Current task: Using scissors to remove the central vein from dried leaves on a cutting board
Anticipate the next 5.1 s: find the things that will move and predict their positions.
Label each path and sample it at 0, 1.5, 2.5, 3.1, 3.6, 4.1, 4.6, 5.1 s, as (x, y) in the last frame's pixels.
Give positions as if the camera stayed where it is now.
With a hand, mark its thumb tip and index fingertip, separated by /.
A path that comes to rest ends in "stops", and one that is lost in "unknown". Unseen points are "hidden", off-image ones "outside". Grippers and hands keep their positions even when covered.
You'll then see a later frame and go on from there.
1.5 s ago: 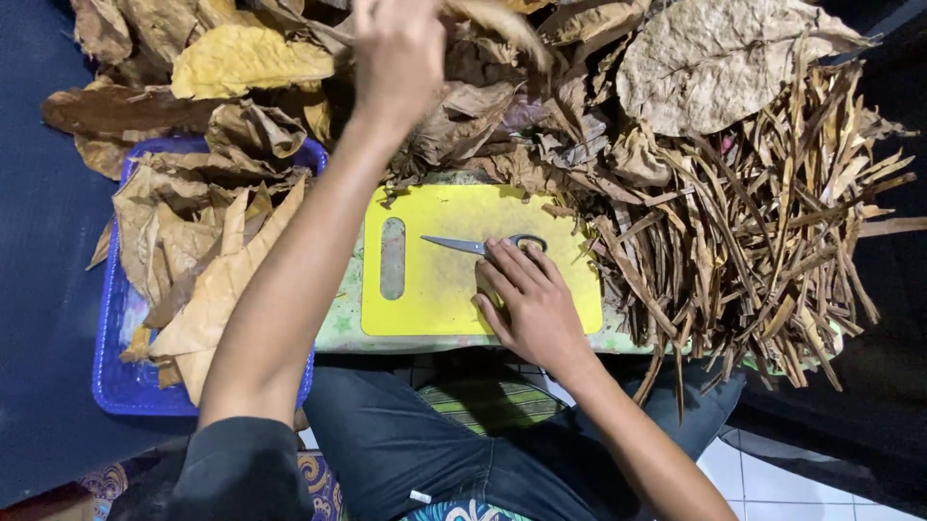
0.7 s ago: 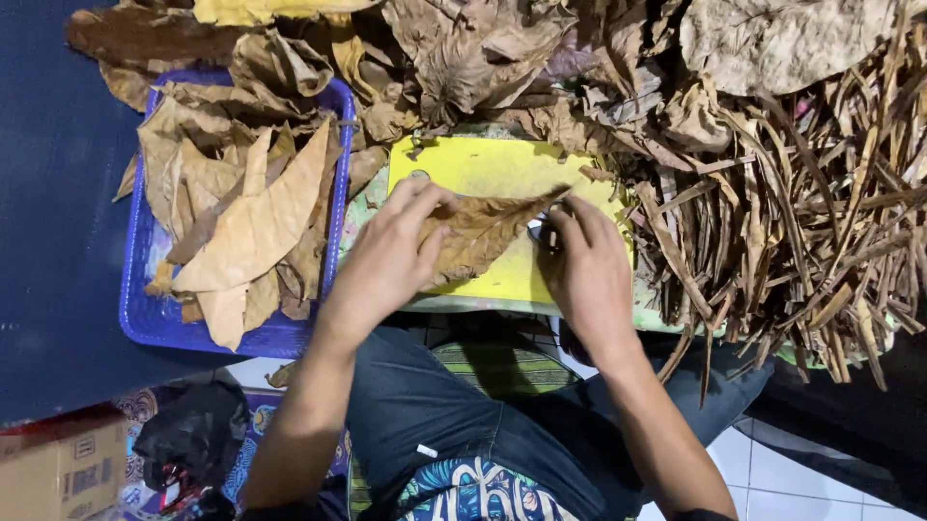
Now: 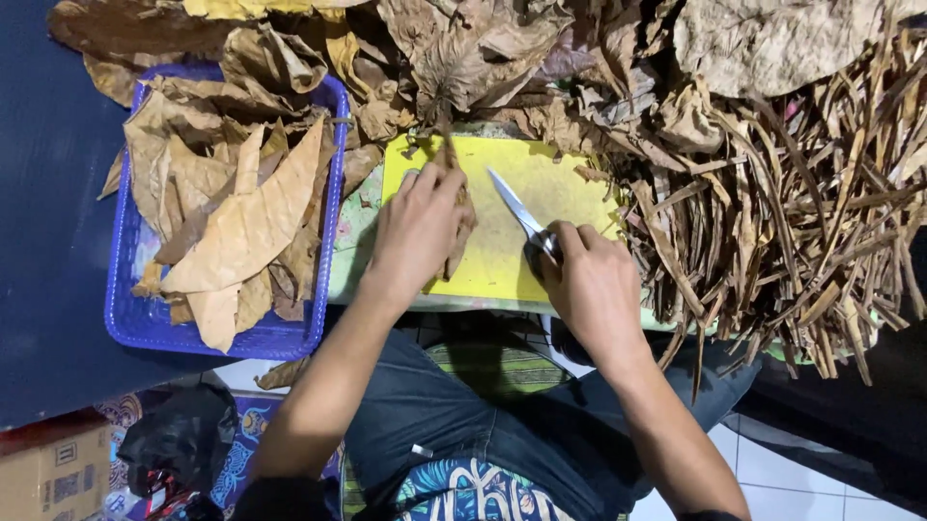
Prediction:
black-handled scissors: (527, 221) (541, 184) (541, 184) (541, 184) (541, 184) (555, 216) (559, 229) (558, 224)
small brown dried leaf: (458, 214) (473, 214) (472, 209) (471, 222) (501, 223) (422, 224) (412, 249) (410, 250)
left hand: (462, 208)/(461, 186) (460, 255)/(459, 226) (424, 226)/(436, 230) (430, 257)/(437, 258) (487, 240)/(494, 211) (492, 234)/(485, 226) (493, 233)/(493, 229) (499, 227)/(498, 227)
right hand: (548, 257)/(555, 234) (510, 235)/(504, 221) (507, 238)/(505, 217) (506, 244)/(496, 237) (505, 266)/(497, 250) (565, 260)/(567, 251) (576, 289)/(589, 257) (568, 289)/(588, 266)

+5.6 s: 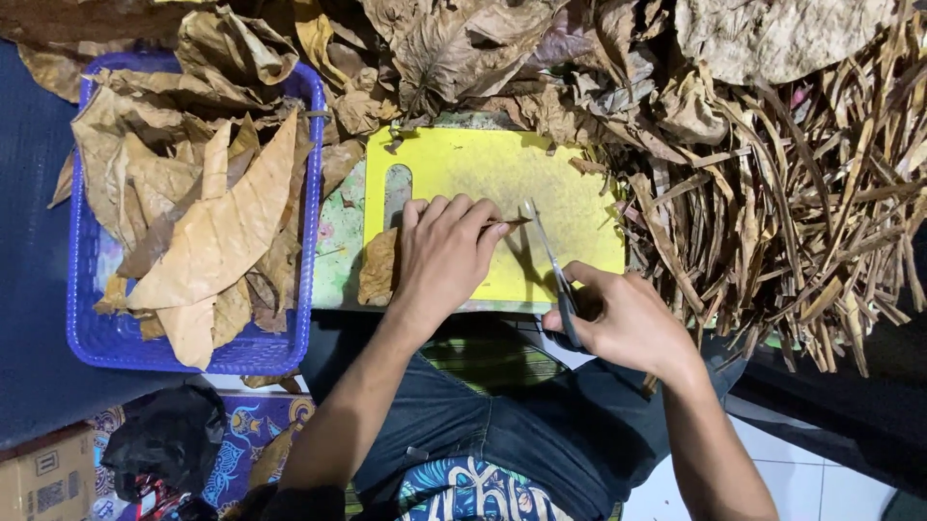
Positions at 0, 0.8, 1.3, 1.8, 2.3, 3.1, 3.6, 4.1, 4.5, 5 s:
black-handled scissors: (556, 271) (530, 260) (541, 270) (540, 270) (527, 241) (531, 236) (535, 242) (534, 239) (540, 239) (594, 262)
small brown dried leaf: (394, 260) (391, 266) (396, 269) (392, 270) (400, 269) (410, 264) (403, 265) (424, 203) (436, 231) (437, 239)
left hand: (501, 229)/(493, 226) (500, 234)/(496, 237) (516, 243)/(521, 243) (507, 242)/(508, 242) (471, 274)/(505, 248) (486, 258)/(512, 249) (505, 259)/(508, 250) (497, 239)/(514, 242) (518, 265)/(514, 238) (510, 277)/(506, 242)
right hand: (542, 315)/(558, 302) (526, 302)/(544, 305) (526, 309)/(554, 319) (529, 304)/(555, 314) (552, 279)/(547, 254) (558, 215)/(548, 215) (622, 174)/(629, 165) (567, 277)/(577, 252) (567, 285)/(573, 248) (650, 292)/(617, 264)

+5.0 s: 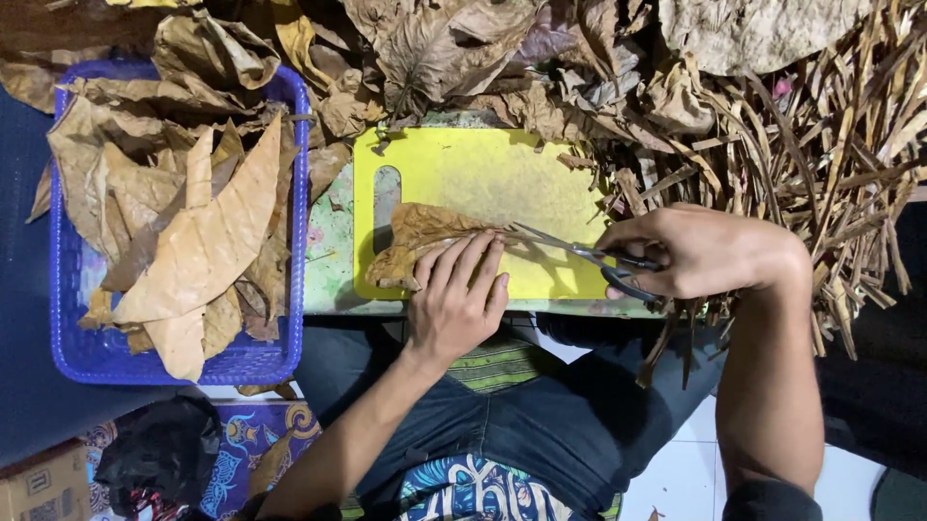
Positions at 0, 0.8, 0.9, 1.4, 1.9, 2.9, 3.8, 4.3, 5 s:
black-handled scissors: (585, 253) (583, 249) (583, 251) (585, 255) (583, 255) (605, 255) (579, 251) (579, 248) (557, 246)
small brown dried leaf: (426, 237) (420, 236) (420, 234) (419, 233) (419, 235) (458, 195) (441, 202) (440, 206) (440, 211)
right hand: (641, 280)/(607, 254) (622, 275)/(601, 257) (614, 285)/(599, 254) (608, 290)/(601, 260) (607, 287)/(596, 257) (632, 293)/(619, 263) (605, 286)/(587, 250) (621, 271)/(594, 244) (607, 263)/(571, 237)

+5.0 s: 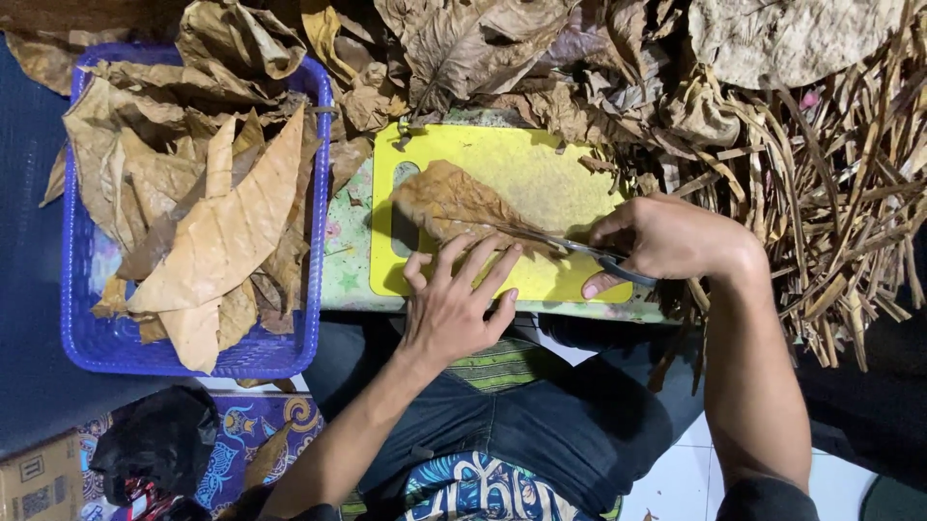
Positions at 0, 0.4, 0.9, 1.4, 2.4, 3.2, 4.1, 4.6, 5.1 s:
small brown dried leaf: (461, 207) (462, 205) (463, 205) (461, 206) (464, 207) (469, 208) (473, 207) stops
right hand: (627, 266)/(590, 239) (634, 272)/(596, 244) (677, 267)/(655, 278) (604, 295)/(607, 249) (634, 283)/(600, 254) (658, 260)/(604, 242) (622, 262)/(596, 236) (641, 268)/(600, 241) (630, 259)/(599, 238)

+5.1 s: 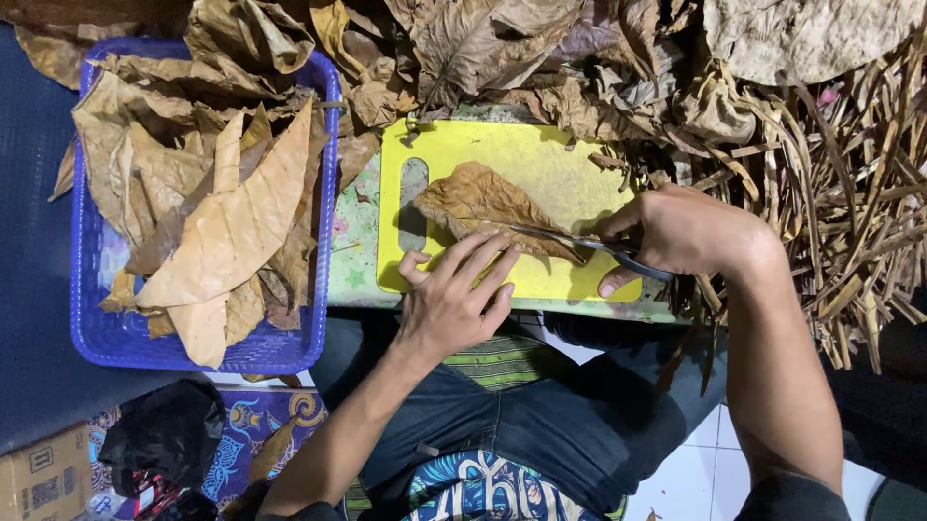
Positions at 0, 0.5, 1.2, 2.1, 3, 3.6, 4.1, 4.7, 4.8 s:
black-handled scissors: (591, 243) (591, 242) (575, 240) (594, 250) (592, 243) (585, 240) (583, 241) (617, 256) (632, 266)
small brown dried leaf: (484, 207) (485, 208) (483, 208) (509, 221) (510, 220) (506, 219) (510, 222) (526, 222) (524, 226)
right hand: (637, 258)/(605, 236) (662, 242)/(608, 234) (615, 264)/(582, 238) (620, 294)/(604, 243) (656, 249)/(612, 244) (601, 290)/(601, 229) (602, 290)/(604, 246) (640, 292)/(625, 259) (640, 296)/(622, 265)

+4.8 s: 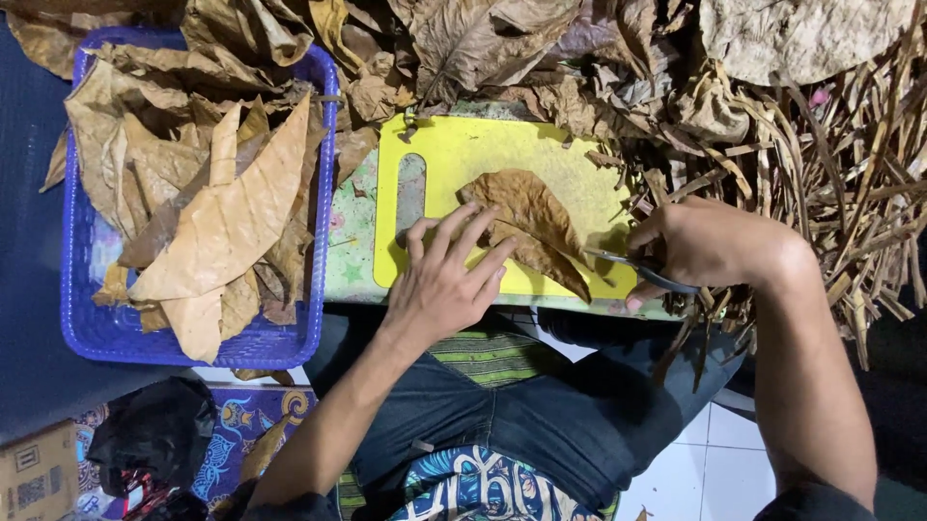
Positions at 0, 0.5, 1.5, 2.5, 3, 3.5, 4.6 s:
black-handled scissors: (630, 263) (646, 276) (569, 263) (583, 239) (575, 242) (570, 242) (560, 247)
small brown dried leaf: (524, 221) (527, 222) (516, 210) (515, 213) (521, 215) (519, 216) (502, 220)
left hand: (500, 267)/(511, 232) (502, 270)/(514, 244) (502, 281)/(509, 242) (500, 278)/(515, 235) (502, 277)/(515, 241) (505, 277)/(513, 250) (478, 254)/(482, 243)
right hand: (638, 293)/(621, 262) (662, 325)/(665, 296) (582, 309)/(573, 255) (645, 233)/(589, 231) (649, 236)/(589, 236) (605, 254)/(586, 232) (599, 258)/(575, 233)

